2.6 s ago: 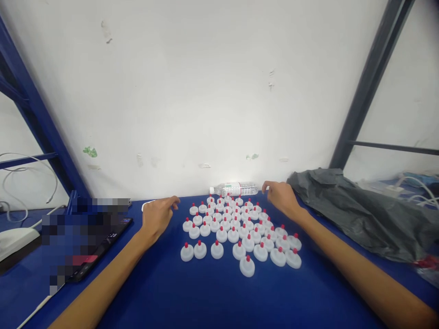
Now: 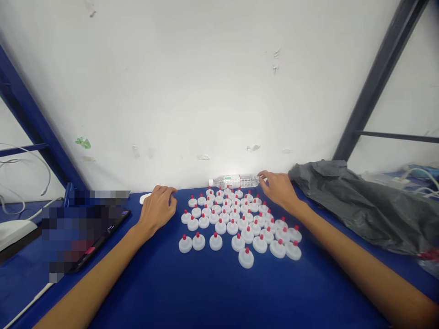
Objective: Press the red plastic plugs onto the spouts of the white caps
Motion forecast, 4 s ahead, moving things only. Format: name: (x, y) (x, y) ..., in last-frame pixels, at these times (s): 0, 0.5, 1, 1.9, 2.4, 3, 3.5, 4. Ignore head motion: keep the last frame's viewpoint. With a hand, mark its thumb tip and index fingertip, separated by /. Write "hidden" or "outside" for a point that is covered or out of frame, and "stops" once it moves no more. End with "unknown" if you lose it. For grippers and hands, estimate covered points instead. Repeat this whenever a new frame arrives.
white spouted cap: (186, 218) (186, 218) (187, 218) (211, 203) (220, 211) (206, 214) (165, 236) (165, 236)
red plastic plug: (186, 211) (186, 211) (186, 212) (203, 202) hidden hidden hidden (160, 216)
left hand: (171, 197)/(177, 195) (167, 211)/(176, 207) (189, 215)/(188, 216) (206, 202)/(201, 204) (210, 206)/(204, 224) (167, 213)/(169, 214) (166, 216)/(169, 216) (186, 226)/(176, 232)
right hand: (265, 179)/(260, 179) (271, 189)/(265, 189) (268, 191)/(262, 193) (224, 214)/(221, 190) (219, 213)/(218, 202) (198, 219)/(199, 213) (171, 227)/(177, 224) (210, 225)/(207, 228)

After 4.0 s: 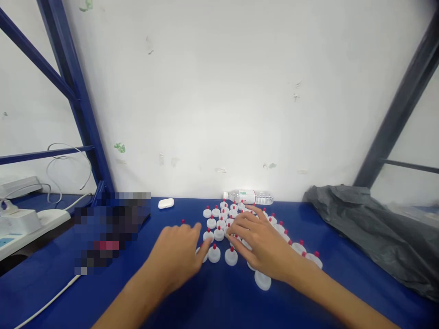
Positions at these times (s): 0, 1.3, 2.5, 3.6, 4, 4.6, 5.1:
white spouted cap: (186, 242) (186, 242) (186, 242) (186, 242) (186, 242) (229, 244) (290, 222)
white spouted cap: (203, 255) (203, 260) (206, 265) (206, 265) (206, 265) (207, 261) (208, 258)
white spouted cap: (214, 254) (214, 254) hidden (275, 215) (296, 224) (311, 228) (311, 228)
red plastic plug: (215, 247) hidden hidden hidden (177, 230) stops
left hand: (206, 235)/(196, 240) (175, 228)/(177, 226) (211, 266)/(209, 272) (166, 220)/(152, 244) (178, 231)/(179, 231) (227, 237)/(228, 242) (205, 250)/(207, 258)
right hand: (232, 236)/(228, 240) (206, 266)/(205, 250) (221, 267)/(211, 266) (274, 219)/(269, 213) (294, 219)/(294, 221) (224, 253)/(222, 235) (287, 214)/(289, 215)

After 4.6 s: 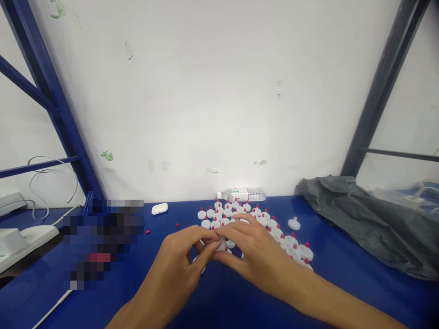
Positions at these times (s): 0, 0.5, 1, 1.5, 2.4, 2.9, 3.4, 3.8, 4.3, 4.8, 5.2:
white spouted cap: (221, 244) (281, 217) (281, 217) (282, 218) (282, 218) (282, 218) (282, 218) (282, 218) (282, 218) hidden hidden
white spouted cap: (200, 263) (202, 261) (256, 217) (285, 211) stops
white spouted cap: (202, 239) (202, 239) (203, 238) (203, 237) (232, 235) (273, 198) (275, 211) stops
white spouted cap: (225, 256) (225, 256) (225, 256) (225, 256) (225, 256) (225, 256) (225, 256) (226, 254) (241, 241) (256, 214) (284, 218)
red plastic plug: (202, 232) (202, 232) (202, 231) (201, 229) (227, 232) (216, 230) (206, 229) (200, 227) stops
left hand: (215, 238)/(218, 243) (198, 253)/(201, 260) (239, 217)/(244, 214) (205, 231)/(198, 239) (225, 235)/(227, 239) (194, 211)/(190, 224) (186, 231)/(192, 230) (229, 250)/(228, 249) (233, 245)/(230, 247) (208, 224)/(208, 235) (197, 228)/(195, 237)
right hand: (213, 255)/(211, 237) (277, 208)/(280, 210) (258, 224)/(254, 210) (288, 213)/(285, 210) (231, 254)/(225, 222) (266, 196)/(269, 195) (271, 204)/(273, 205) (263, 202)/(261, 206) (233, 256)/(230, 240) (253, 218)/(251, 210) (283, 216)/(283, 215)

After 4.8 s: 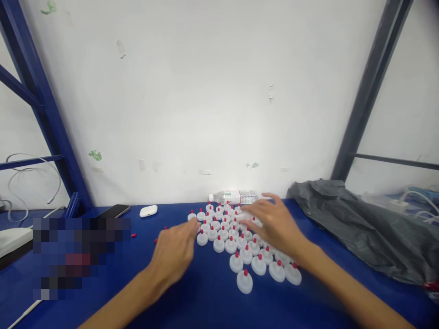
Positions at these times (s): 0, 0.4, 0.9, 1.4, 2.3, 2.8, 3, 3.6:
white spouted cap: (246, 218) (274, 222) (272, 224) stops
white spouted cap: (280, 244) (280, 244) (279, 239) (233, 257) (280, 225) (280, 240) stops
white spouted cap: (294, 257) (294, 257) (294, 257) (294, 257) (294, 257) (292, 250) (281, 219) (237, 273)
red plastic plug: (282, 238) (282, 238) (279, 231) (223, 260) hidden hidden hidden (177, 245)
red plastic plug: (296, 249) (296, 249) (296, 249) (296, 249) (296, 249) (292, 242) (284, 209) hidden
left hand: (195, 227)/(195, 239) (185, 232)/(182, 241) (184, 229)/(180, 238) (220, 261)/(217, 259) (179, 227)/(178, 236) (181, 225)/(180, 234) (191, 224)/(192, 229) (232, 282)/(229, 277)
right hand: (242, 221)/(240, 213) (273, 220)/(274, 219) (280, 237)/(281, 236) (228, 269)/(222, 249) (277, 226)/(280, 225) (296, 253)/(295, 250) (277, 217)/(280, 221) (229, 279)/(237, 261)

